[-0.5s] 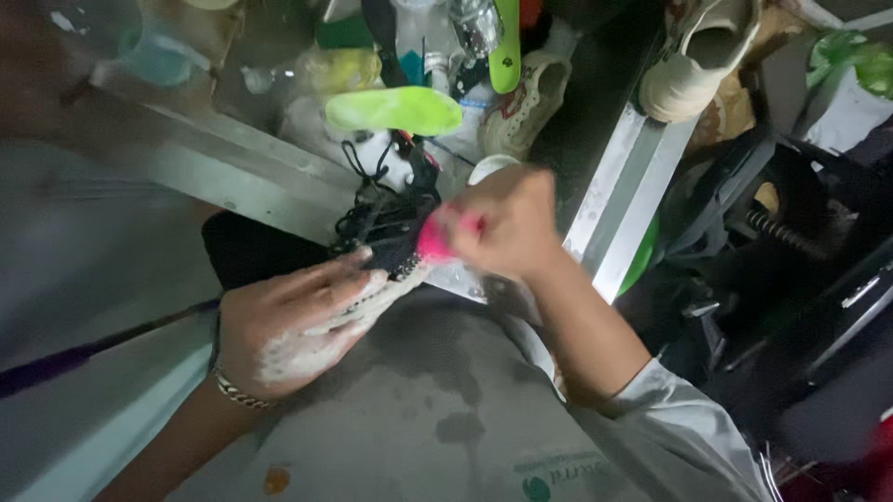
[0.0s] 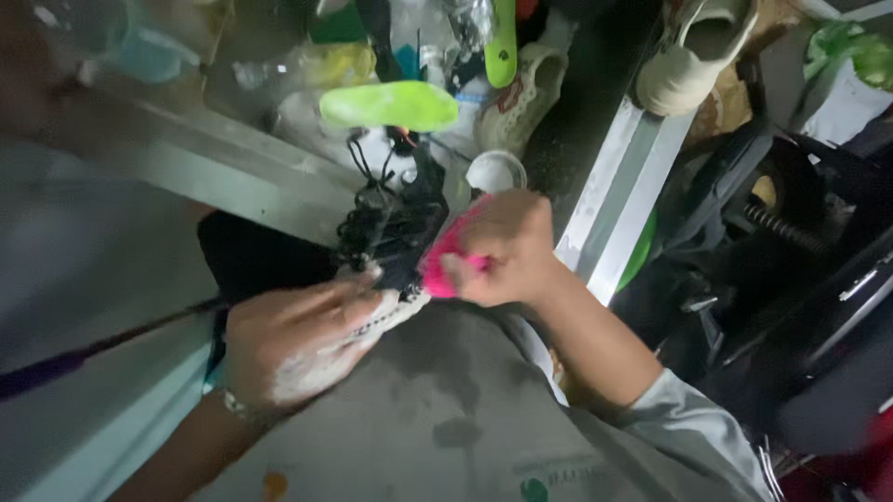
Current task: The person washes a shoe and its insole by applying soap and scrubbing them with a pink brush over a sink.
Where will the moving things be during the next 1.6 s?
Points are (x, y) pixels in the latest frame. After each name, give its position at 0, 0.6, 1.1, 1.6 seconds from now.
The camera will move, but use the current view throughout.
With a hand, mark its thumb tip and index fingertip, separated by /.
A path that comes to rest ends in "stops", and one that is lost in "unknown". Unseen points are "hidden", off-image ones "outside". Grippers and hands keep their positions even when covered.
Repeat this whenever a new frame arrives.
black sneaker with white sole: (391, 254) (389, 238) (360, 204) (389, 168)
pink scrub brush: (449, 258) (488, 118) (488, 61) (488, 61)
left hand: (392, 306)/(387, 291) (329, 293)/(336, 278) (274, 227)/(293, 224) (397, 244)/(434, 223)
right hand: (459, 231)/(478, 255) (493, 104)/(512, 142) (465, 122)/(459, 109) (415, 255)/(432, 232)

